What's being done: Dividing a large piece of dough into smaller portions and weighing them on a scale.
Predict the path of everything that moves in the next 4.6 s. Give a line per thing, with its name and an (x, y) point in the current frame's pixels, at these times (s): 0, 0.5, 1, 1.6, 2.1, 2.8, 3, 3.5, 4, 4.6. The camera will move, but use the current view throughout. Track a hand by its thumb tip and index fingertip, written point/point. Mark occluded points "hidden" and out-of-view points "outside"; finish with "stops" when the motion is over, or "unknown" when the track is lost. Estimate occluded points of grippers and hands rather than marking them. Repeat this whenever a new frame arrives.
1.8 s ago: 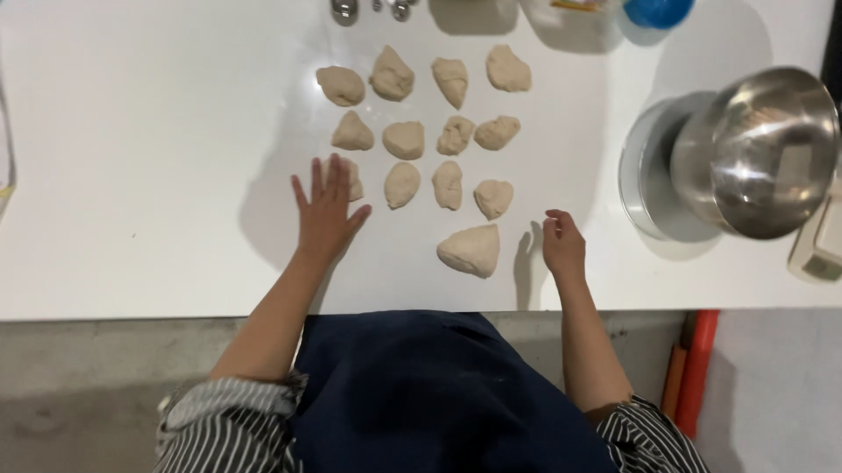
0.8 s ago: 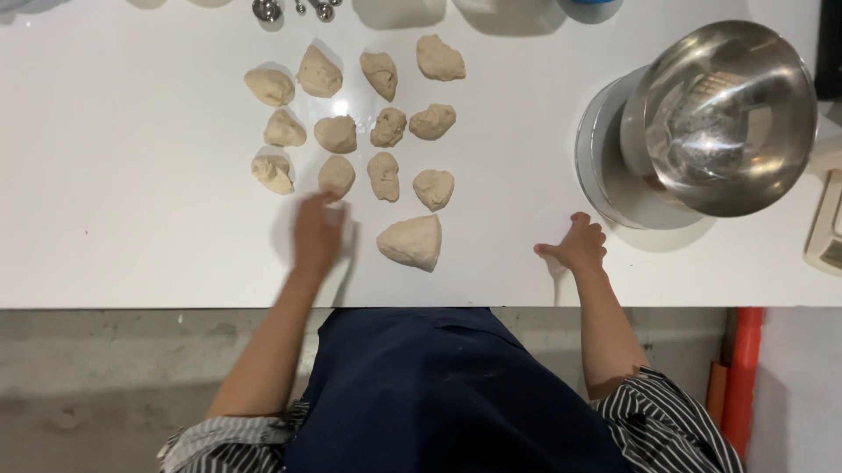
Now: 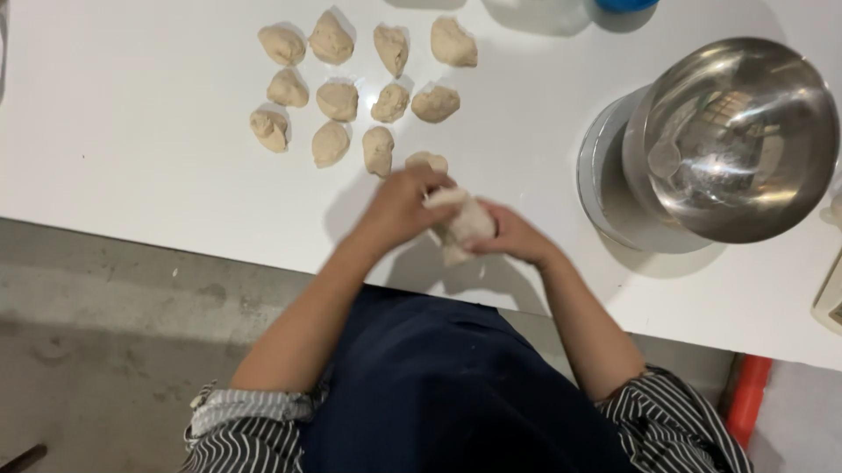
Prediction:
main piece of dough: (462, 223) (426, 226) (420, 224) (428, 234) (424, 237) (431, 252) (425, 255) (421, 265) (423, 232) (423, 231)
left hand: (454, 212)/(451, 192) (383, 238)/(394, 226) (415, 271)/(416, 229) (409, 227)/(416, 203) (399, 244)/(408, 215) (410, 257)/(432, 237) (394, 302)/(419, 266) (407, 281)/(422, 244) (406, 254)/(409, 214) (394, 249)/(399, 218)
right hand: (468, 250)/(457, 214) (465, 270)/(455, 257) (457, 258)/(453, 226) (438, 230)/(440, 212) (425, 272)/(421, 242) (444, 269)/(438, 247) (446, 309)/(437, 278) (428, 286)/(435, 258) (445, 264)/(440, 220) (528, 243)/(553, 197)

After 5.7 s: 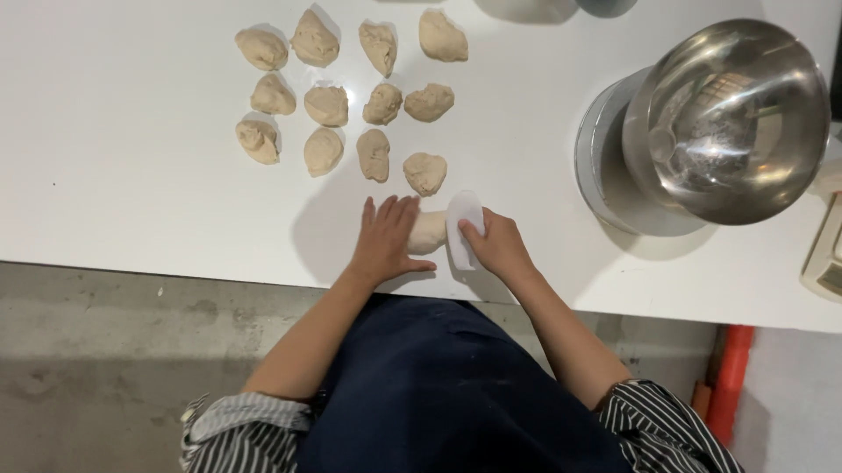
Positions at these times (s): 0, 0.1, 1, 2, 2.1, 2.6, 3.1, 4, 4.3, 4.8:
main piece of dough: (425, 231) (414, 232) (440, 222) (427, 226) (430, 222) (421, 226) (433, 225) (439, 229) (426, 231) (399, 223)
white plastic dough scraper: (464, 229) (449, 232) (401, 213) (391, 220) (391, 215) (392, 239) (484, 231) (495, 239) (488, 249) (468, 237)
small dough portion: hidden hidden hidden hidden hidden (348, 223) (238, 181) stops
left hand: (431, 267)/(416, 198) (416, 265)/(402, 206) (405, 253)/(405, 217) (383, 249)/(384, 220) (382, 248)/(382, 222) (370, 236)/(365, 222) (267, 199)/(257, 179) (413, 262)/(416, 220) (397, 258)/(390, 234) (312, 235)/(302, 212)
right hand: (460, 225)/(464, 222) (448, 222)/(453, 221) (407, 210)/(412, 214) (392, 221)/(397, 223) (393, 213)/(399, 213) (399, 246)/(408, 248) (485, 221)/(493, 225) (497, 227)/(502, 236) (491, 237)/(496, 246) (469, 225)/(475, 233)

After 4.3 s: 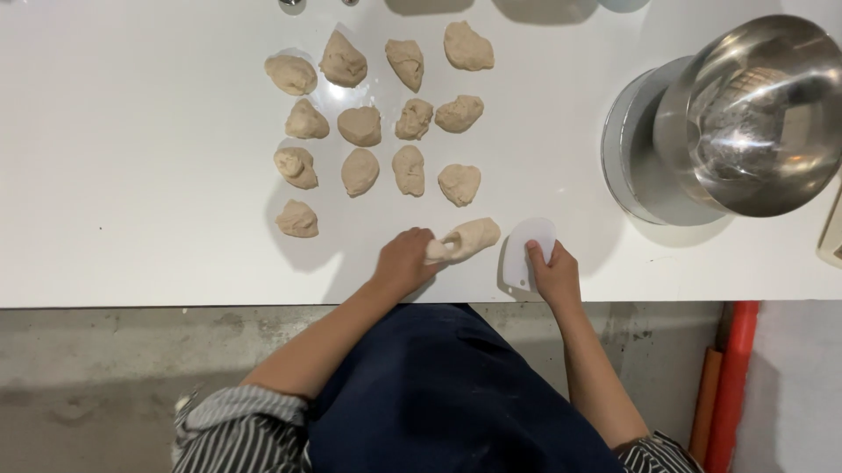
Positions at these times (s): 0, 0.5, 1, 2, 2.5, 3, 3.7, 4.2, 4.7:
main piece of dough: (467, 239) (445, 235) (457, 231) (457, 231) (476, 234) (474, 234) (474, 228) (471, 216) (469, 230)
white plastic dough scraper: (528, 252) (509, 242) (406, 232) (504, 233) (457, 221) (460, 236) (529, 210) (493, 195) (493, 195)
small dough portion: hidden (363, 237) (373, 244) (342, 213) (360, 209) (360, 209) (360, 209) (360, 209) hidden
small dough portion: hidden hidden hidden hidden hidden (437, 241) (413, 219) (407, 219) (353, 200)
left hand: (440, 267)/(432, 245) (358, 252)/(347, 230) (377, 254)/(364, 241) (374, 253)/(360, 230) (447, 249)/(458, 216) (439, 252)/(431, 232) (416, 229)/(400, 210) (409, 220)/(387, 210) (356, 194)/(333, 191)
right hand: (531, 242)/(534, 248) (510, 232)/(514, 238) (408, 238)/(413, 227) (507, 227)/(513, 229) (453, 234)/(459, 233) (460, 242)/(467, 240) (507, 220)/(521, 189) (467, 225)/(479, 192) (468, 244)/(470, 238)

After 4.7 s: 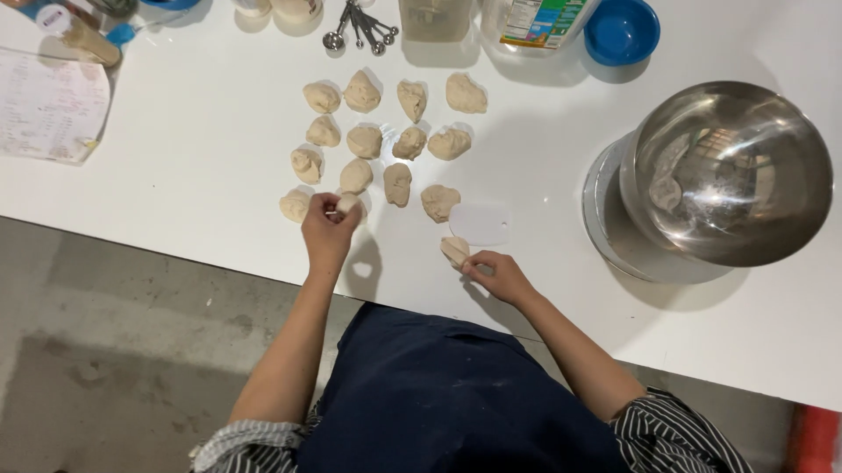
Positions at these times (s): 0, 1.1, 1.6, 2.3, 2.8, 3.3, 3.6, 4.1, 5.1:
white plastic dough scraper: (480, 223) (480, 223) (480, 223) (564, 248) hidden hidden hidden hidden hidden
small dough portion: hidden (361, 214) (358, 232) (372, 237) (358, 242) (351, 237) (339, 231) (342, 223) (372, 228)
small dough portion: (347, 204) (423, 242) stops
left hand: (358, 205)/(341, 202) (368, 229)/(350, 200) (360, 249)/(352, 236) (326, 237)/(325, 218) (357, 249)/(361, 220) (352, 243)/(352, 241) (321, 225)/(329, 225) (309, 203)/(313, 201) (372, 236)/(368, 209)
right hand: (462, 272)/(467, 268) (472, 284)/(478, 248) (518, 242)/(519, 209) (581, 265)/(600, 251) (357, 258)/(359, 221) (356, 248)/(349, 229) (353, 250)/(351, 222) (366, 257)/(366, 227) (454, 251)/(461, 244)

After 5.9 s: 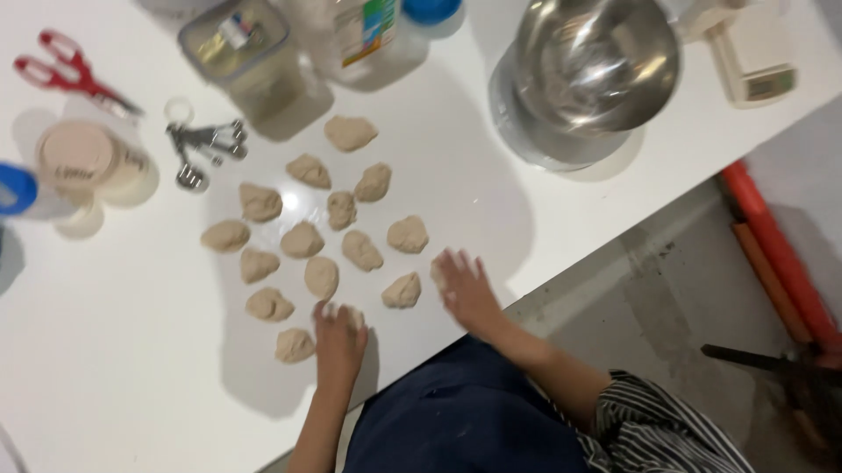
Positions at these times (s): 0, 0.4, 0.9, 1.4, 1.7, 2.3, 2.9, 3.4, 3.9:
main piece of dough: (442, 273) (472, 283) (481, 263) (433, 264) (399, 264) (581, 180) (708, 167) (780, 75) (829, 59)
small dough portion: (350, 319) (352, 333) (365, 297) (365, 297) (365, 297) (365, 297) (365, 297) hidden hidden
left hand: (363, 328)/(346, 306) (350, 338)/(310, 316) (456, 271)/(439, 247) (414, 269)/(395, 242) (380, 272)/(371, 262) (530, 216)/(518, 181) (653, 187)/(629, 160) (632, 207)/(599, 191) (632, 203)/(599, 190)
right hand: (444, 293)/(442, 259) (451, 291)/(453, 252) (543, 262)/(532, 249) (572, 257)/(565, 249) (567, 244)/(557, 238) (599, 190)/(571, 185) (636, 175)/(615, 182) (724, 99)/(742, 61) (761, 92)/(771, 52)

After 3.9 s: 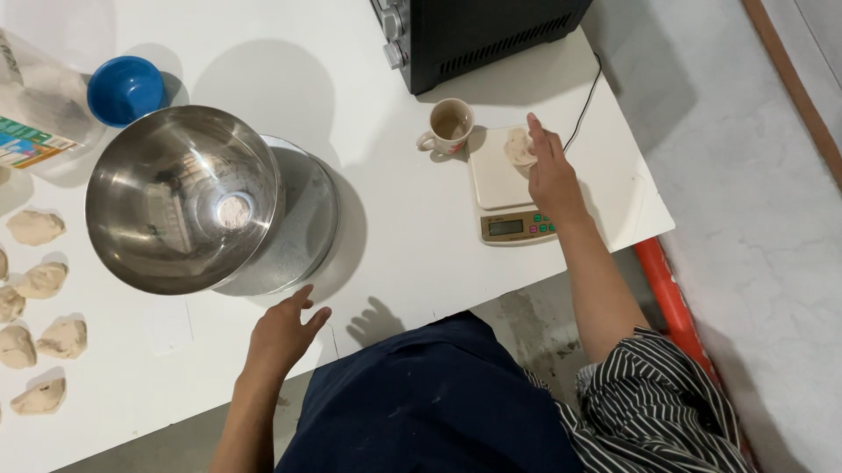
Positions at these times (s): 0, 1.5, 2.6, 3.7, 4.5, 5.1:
main piece of dough: (520, 147) (533, 154) (567, 133) (536, 135) (531, 132) (497, 177)
left hand: (328, 311)/(308, 288) (317, 320)/(298, 300) (334, 305)/(313, 284) (333, 305)/(313, 285) (329, 311)/(309, 291) (372, 284)/(370, 267)
right hand: (540, 166)/(529, 117) (532, 175)/(552, 137) (572, 142)/(596, 84) (550, 131)/(546, 118) (561, 210)/(568, 188) (487, 185)/(504, 158)

